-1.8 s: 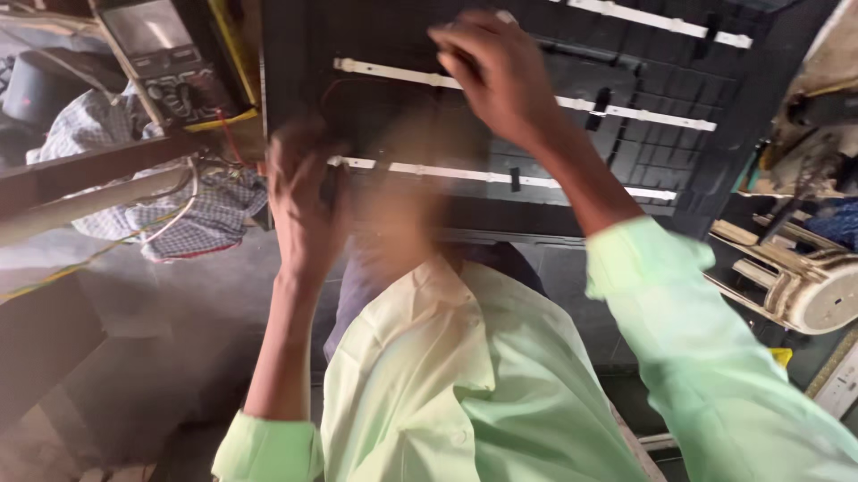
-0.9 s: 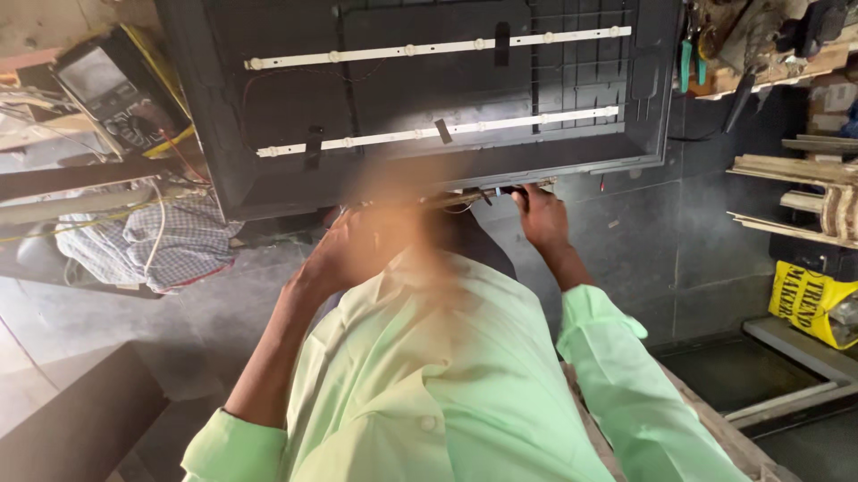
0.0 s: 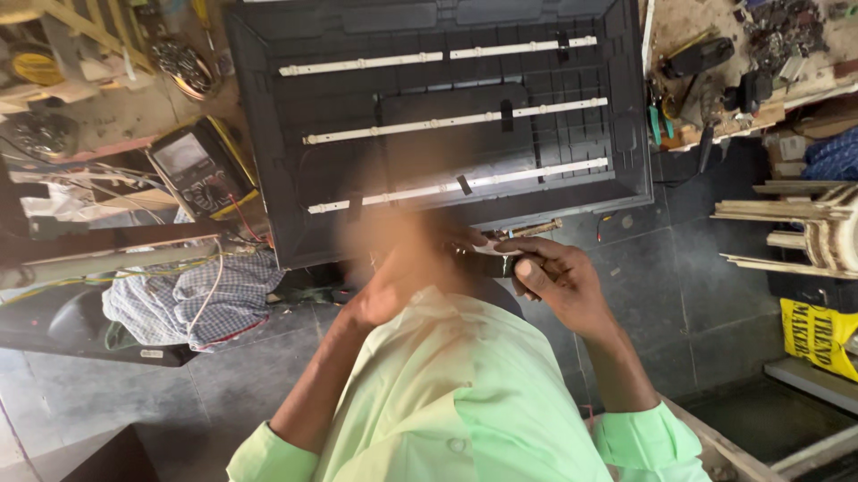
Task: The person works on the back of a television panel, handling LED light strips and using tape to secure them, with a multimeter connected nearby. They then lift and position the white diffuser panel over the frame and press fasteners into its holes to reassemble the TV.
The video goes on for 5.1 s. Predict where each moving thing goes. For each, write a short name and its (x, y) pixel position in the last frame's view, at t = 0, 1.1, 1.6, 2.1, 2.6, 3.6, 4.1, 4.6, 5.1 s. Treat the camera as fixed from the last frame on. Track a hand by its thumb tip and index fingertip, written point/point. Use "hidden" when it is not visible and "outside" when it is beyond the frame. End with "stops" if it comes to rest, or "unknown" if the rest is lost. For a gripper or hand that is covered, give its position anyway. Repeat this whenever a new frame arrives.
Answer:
black tape roll: (485, 262) (448, 209) (441, 216) (439, 231) (435, 210) (384, 225) (362, 286) (340, 349) (393, 225)
piece of black tape: hidden hidden hidden hidden hidden (491, 253) (438, 196) (395, 149) (360, 111)
left hand: (439, 265)/(462, 238) (448, 263)/(449, 248) (437, 272)/(438, 262) (434, 290)/(438, 278) (426, 281)/(443, 266) (442, 276)/(432, 266) (430, 334)/(417, 321) (408, 336)/(393, 318) (451, 264)/(441, 254)
right hand: (520, 266)/(500, 251) (485, 245)/(488, 225) (475, 249)/(475, 235) (474, 262)/(471, 251) (488, 235)/(487, 223) (528, 248)/(540, 237) (710, 255)/(738, 212) unknown

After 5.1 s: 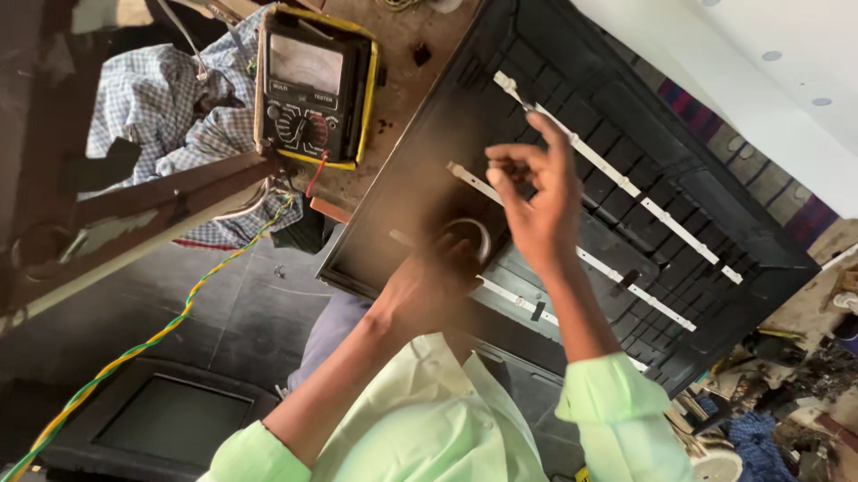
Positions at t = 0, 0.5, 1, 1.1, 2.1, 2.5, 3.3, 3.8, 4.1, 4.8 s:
piece of black tape: (523, 112) (478, 96) (484, 108) (482, 107) (455, 157) (440, 152) (432, 138) (433, 136) hidden hidden
left hand: (470, 286)/(468, 272) (449, 167)/(448, 134) (449, 140)/(449, 121) (449, 141)/(446, 122) (439, 142)/(435, 130) (423, 126)/(429, 118) (420, 126)/(424, 120) (420, 123)/(423, 116) (421, 129)/(423, 116) (434, 132)/(441, 116)
right hand: (494, 170)/(530, 117) (453, 167)/(486, 111) (461, 171)/(491, 122) (457, 167)/(490, 125) (451, 169)/(453, 174) (445, 165)/(451, 168) (426, 145)/(436, 159) (432, 147)/(460, 143) (425, 147)/(444, 141) (429, 143)/(445, 140)

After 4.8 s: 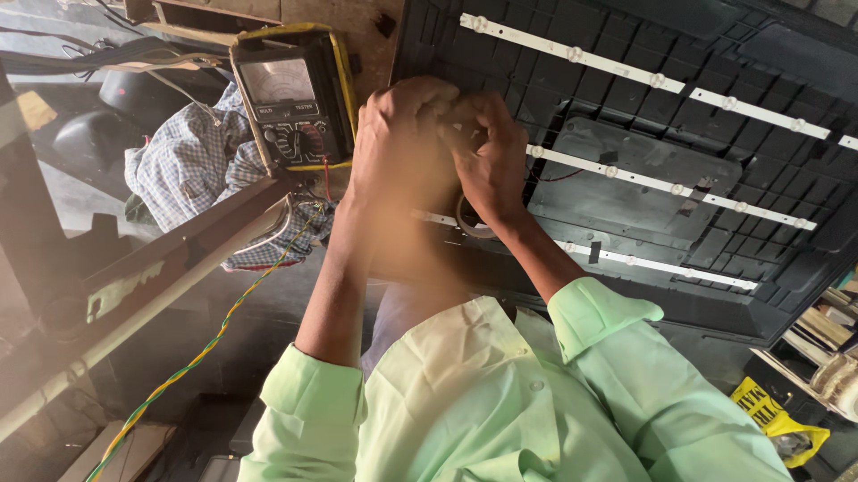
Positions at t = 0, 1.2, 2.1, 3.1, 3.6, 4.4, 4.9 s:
left hand: (442, 112)/(445, 93) (431, 112)/(432, 46) (432, 111)/(434, 61) (427, 103)/(422, 63) (427, 104)/(427, 57) (428, 103)/(424, 65) (431, 95)/(419, 52)
right hand: (445, 122)/(460, 113) (445, 119)/(464, 117) (448, 119)/(462, 114) (438, 123)/(439, 112) (436, 124)/(437, 119) (453, 143)/(445, 132) (458, 140)/(447, 126)

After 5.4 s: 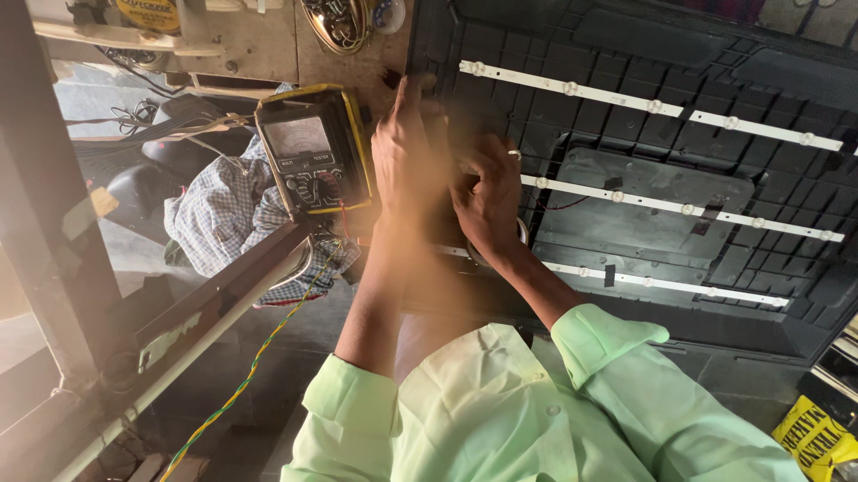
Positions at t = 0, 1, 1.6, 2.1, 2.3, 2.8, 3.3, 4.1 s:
left hand: (438, 114)/(429, 77) (439, 144)/(422, 95) (440, 145)/(425, 95) (439, 147)/(433, 95) (438, 146)/(430, 98) (439, 145)/(431, 115) (444, 186)/(437, 180) (489, 252)/(491, 222)
right hand: (463, 167)/(453, 155) (461, 167)/(450, 157) (446, 155)/(446, 162) (460, 158)/(455, 153) (450, 151)/(454, 154) (452, 153)/(452, 157) (500, 161)/(501, 147) (527, 227)/(527, 196)

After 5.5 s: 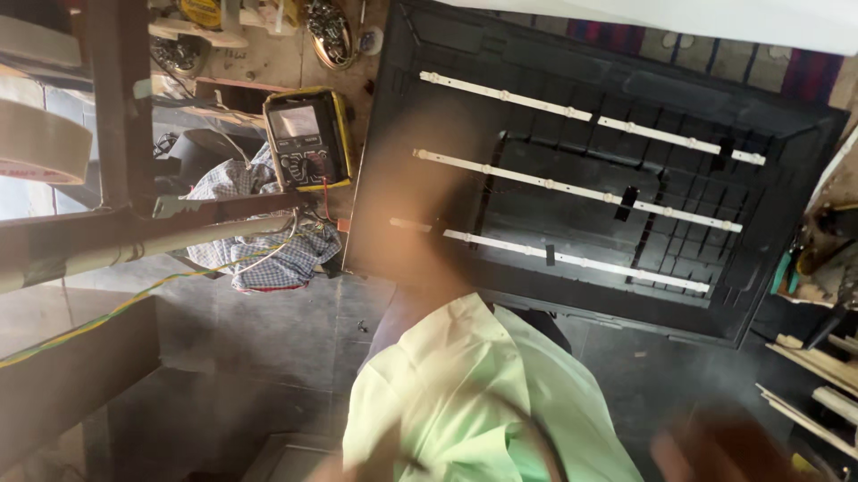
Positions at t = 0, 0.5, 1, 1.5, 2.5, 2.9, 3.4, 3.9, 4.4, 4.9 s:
black tape roll: (483, 439) (391, 277) (341, 187) (297, 145) stops
piece of black tape: hidden hidden hidden (486, 188) (459, 193) (444, 183) hidden hidden hidden hidden
left hand: (475, 403)/(470, 386) (434, 378)/(432, 352) (370, 240)/(361, 211) (379, 182)/(374, 178) (416, 198)/(418, 197) (416, 202)/(421, 201) (423, 189)/(423, 197) (422, 188)/(421, 202) (421, 193)/(420, 195) (425, 194)/(433, 194)

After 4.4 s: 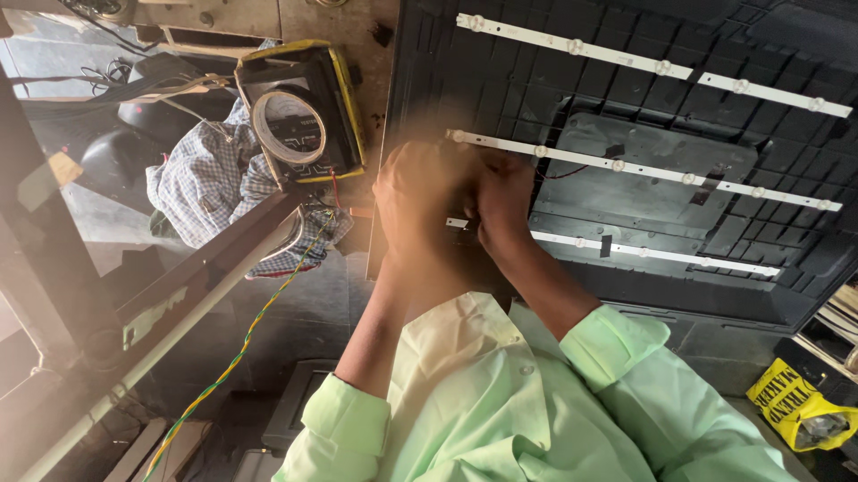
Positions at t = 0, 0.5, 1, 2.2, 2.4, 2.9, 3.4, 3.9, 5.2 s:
left hand: (444, 156)/(442, 156) (452, 164)/(462, 164) (446, 159)/(438, 158) (442, 153)/(430, 139) (440, 148)/(420, 134) (447, 148)/(424, 124) (451, 147)/(424, 126) (447, 150)/(406, 115) (449, 155)/(433, 142)
right hand: (463, 146)/(460, 162) (461, 150)/(434, 137) (441, 153)/(443, 140) (463, 157)/(445, 139) (463, 157)/(444, 145) (448, 150)/(446, 137) (438, 154)/(445, 141) (457, 150)/(449, 149) (449, 151)/(438, 142)

